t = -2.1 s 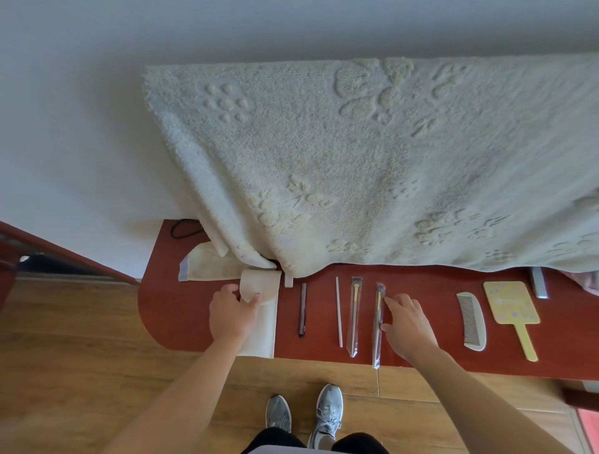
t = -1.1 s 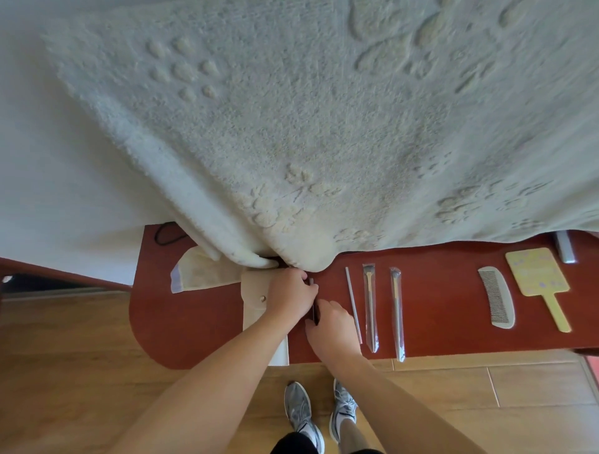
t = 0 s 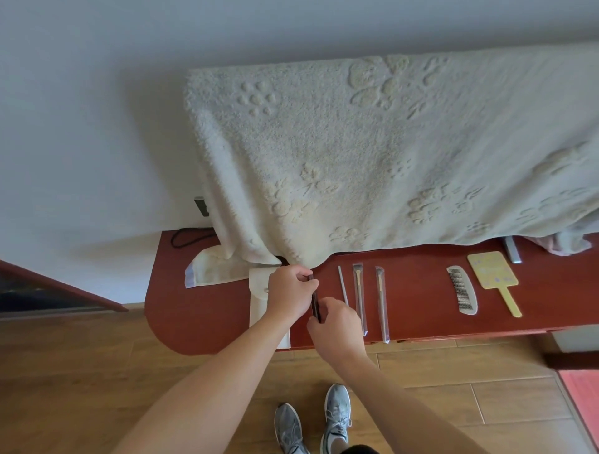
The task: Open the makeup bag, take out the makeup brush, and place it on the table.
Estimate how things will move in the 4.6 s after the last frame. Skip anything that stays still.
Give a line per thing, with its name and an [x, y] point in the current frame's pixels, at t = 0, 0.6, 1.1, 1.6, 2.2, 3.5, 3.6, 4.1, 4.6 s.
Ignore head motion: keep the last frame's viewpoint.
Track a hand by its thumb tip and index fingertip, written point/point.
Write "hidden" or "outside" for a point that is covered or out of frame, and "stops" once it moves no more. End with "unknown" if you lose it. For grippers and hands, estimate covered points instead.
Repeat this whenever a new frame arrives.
black cosmetic pencil: [315, 305] [312, 318] [321, 297] [322, 297] [322, 301] [330, 303] stops
short dark pencil cap: [311, 280] [279, 265] [298, 291] [305, 313] [307, 316] hidden hidden [305, 323] [305, 323]
thin white cosmetic pencil: [343, 290] [343, 290] [343, 290] [343, 290] [343, 290] [337, 291] [333, 291] [333, 290] [327, 327]
small white pencil cap: [340, 271] [340, 271] [340, 271] [340, 271] [340, 271] [334, 271] [330, 273] [331, 267] [313, 241]
left hand: [314, 279]/[313, 273] [287, 266]/[287, 262] [302, 288]/[299, 280] [309, 310]/[306, 302] [313, 316]/[306, 306] [321, 286]/[316, 275] [327, 276]/[322, 267] [335, 272]/[334, 261] [316, 247]/[318, 239]
right hand: [318, 320]/[321, 323] [314, 335]/[313, 331] [320, 307]/[324, 307] [321, 306]/[324, 303] [321, 307]/[327, 297] [344, 304]/[342, 310] [339, 308]/[336, 311] [339, 306]/[336, 309] [333, 339]/[328, 338]

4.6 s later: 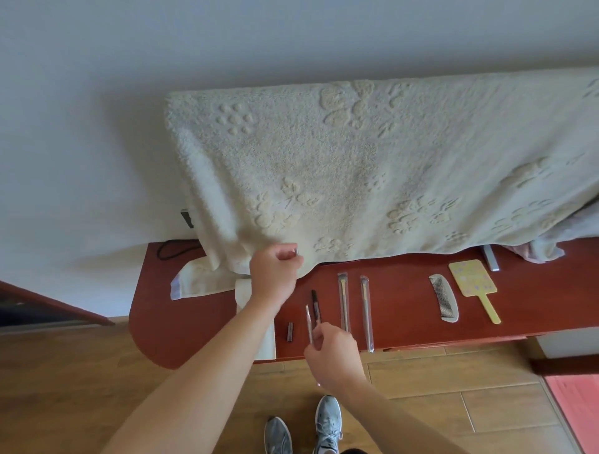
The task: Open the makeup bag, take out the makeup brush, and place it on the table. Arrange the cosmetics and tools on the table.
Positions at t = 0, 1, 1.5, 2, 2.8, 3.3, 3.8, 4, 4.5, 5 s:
thin white cosmetic pencil: [311, 337] [329, 308] [328, 304] [328, 305] [328, 310] stops
small white pencil cap: [296, 252] [291, 287] [294, 298] stops
left hand: [299, 258]/[300, 249] [292, 290]/[292, 279] [297, 299]/[296, 289] [300, 302]/[297, 291] [297, 299]/[293, 287] [291, 282]/[282, 269] [255, 293]/[251, 272] [245, 316]/[243, 290] [304, 385]/[302, 351] [433, 443]/[422, 386]
right hand: [316, 348]/[311, 348] [333, 311]/[333, 318] [332, 303]/[330, 309] [330, 306]/[329, 308] [327, 299]/[328, 295] [326, 288]/[335, 275] [317, 308]/[327, 279] [312, 335]/[323, 299] [413, 425]/[414, 375] outside

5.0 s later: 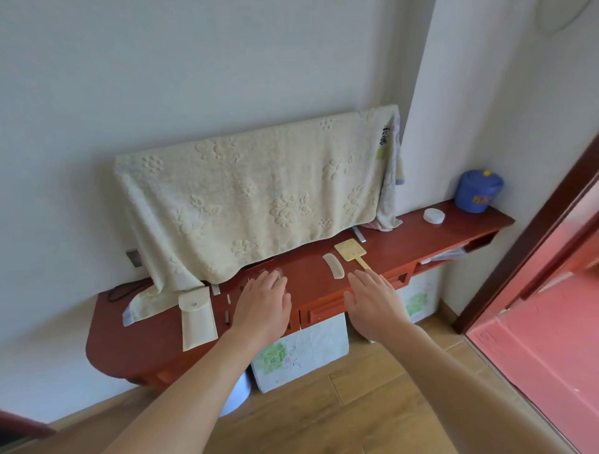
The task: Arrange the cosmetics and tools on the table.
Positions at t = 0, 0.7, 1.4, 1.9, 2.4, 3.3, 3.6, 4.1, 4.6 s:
left hand: [287, 291]/[284, 274] [414, 250]/[408, 239] [464, 213]/[455, 205] [477, 196]/[469, 192] [455, 189]/[442, 187] [442, 219]/[421, 212] [441, 223]/[422, 217] stops
right hand: [348, 287]/[348, 278] [473, 261]/[471, 259] [526, 219]/[521, 221] [524, 189]/[517, 187] [486, 184]/[478, 179] [447, 216]/[432, 205] [443, 218]/[430, 210] [443, 219]/[431, 210] [439, 212]/[430, 208]

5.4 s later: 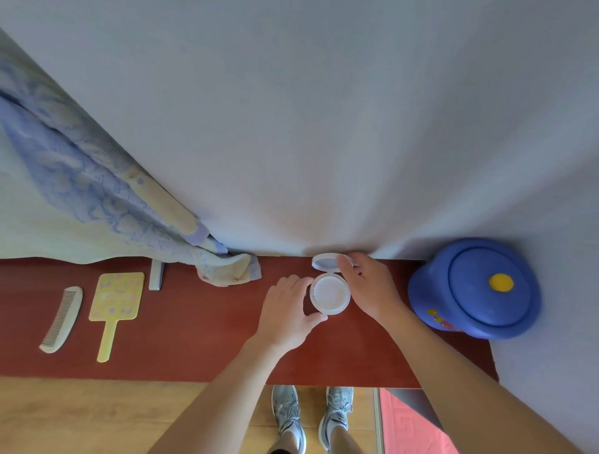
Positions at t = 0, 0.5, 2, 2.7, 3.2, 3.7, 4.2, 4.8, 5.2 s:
left hand: [328, 313]/[314, 282] [327, 316]/[310, 277] [216, 384]/[221, 350] outside/[110, 409] outside outside outside outside outside
right hand: [342, 257]/[338, 264] [346, 259]/[348, 261] [405, 387]/[414, 346] outside/[323, 426] outside outside outside outside outside

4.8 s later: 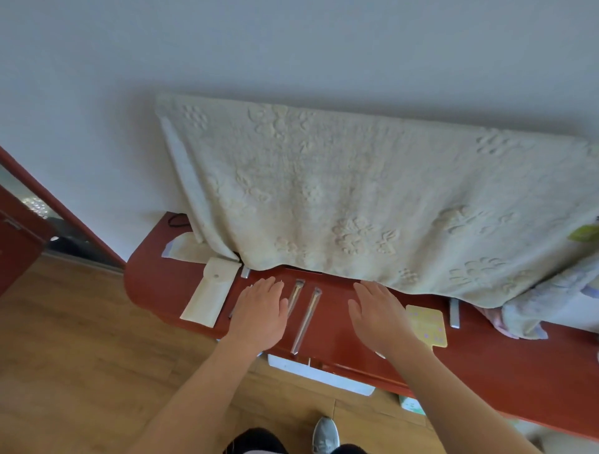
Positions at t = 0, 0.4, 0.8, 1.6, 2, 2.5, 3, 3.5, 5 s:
thin white cosmetic pencil: [274, 299] [274, 299] [274, 299] [274, 299] [274, 299] [274, 299] [274, 299] [274, 299] [286, 299]
wider makeup brush in clear sleeve: [295, 297] [295, 297] [295, 297] [294, 308] [304, 311] [312, 312] [314, 311] [312, 295] [312, 295]
slim makeup brush in clear sleeve: [306, 321] [306, 321] [306, 321] [309, 314] [319, 316] [326, 316] [327, 317] [326, 305] [326, 305]
left hand: [284, 295]/[280, 277] [284, 289]/[286, 274] [293, 297]/[293, 289] [297, 303]/[297, 301] [309, 305]/[307, 302] [317, 305]/[315, 301] [317, 305]/[316, 304] [307, 298]/[303, 285] [275, 296]/[275, 293]
right hand: [352, 297]/[355, 288] [323, 299]/[328, 294] [309, 305]/[313, 301] [307, 310]/[309, 306] [320, 310]/[320, 307] [325, 311]/[325, 307] [326, 314]/[326, 309] [316, 303]/[319, 305] [283, 302]/[285, 305]

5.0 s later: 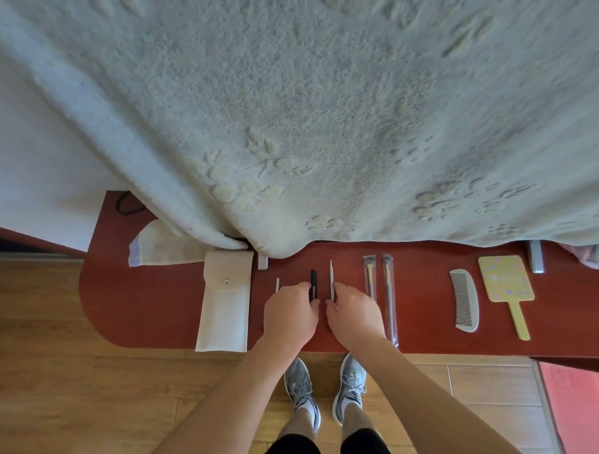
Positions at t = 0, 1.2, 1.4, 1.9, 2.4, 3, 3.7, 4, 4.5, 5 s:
black cosmetic pencil: [314, 292] [351, 293] [351, 293] [340, 297] stops
short dark pencil cap: [268, 322] [268, 322] [268, 322] [268, 322] [268, 322] [268, 322] [267, 321] [277, 320] [315, 319] [333, 321]
thin white cosmetic pencil: [332, 288] [360, 291] [359, 291] [354, 290] stops
small white pencil cap: [277, 285] [277, 285] [277, 285] [277, 285] [277, 285] [277, 285] [278, 286] [285, 287] [324, 283] [334, 284]
left hand: [320, 291]/[314, 283] [352, 294]/[344, 280] [353, 294]/[344, 281] [348, 294]/[338, 279] [312, 306]/[301, 278] [270, 332]/[271, 297] [272, 328]/[273, 297] [282, 327]/[282, 296] [322, 326]/[320, 296] [339, 329]/[336, 299]
right hand: [331, 295]/[332, 296] [355, 297]/[357, 301] [356, 298]/[358, 302] [358, 297]/[360, 300] [322, 292]/[326, 266] [276, 297]/[277, 266] [273, 296]/[275, 273] [282, 296]/[283, 274] [322, 293]/[322, 270] [332, 295]/[332, 272]

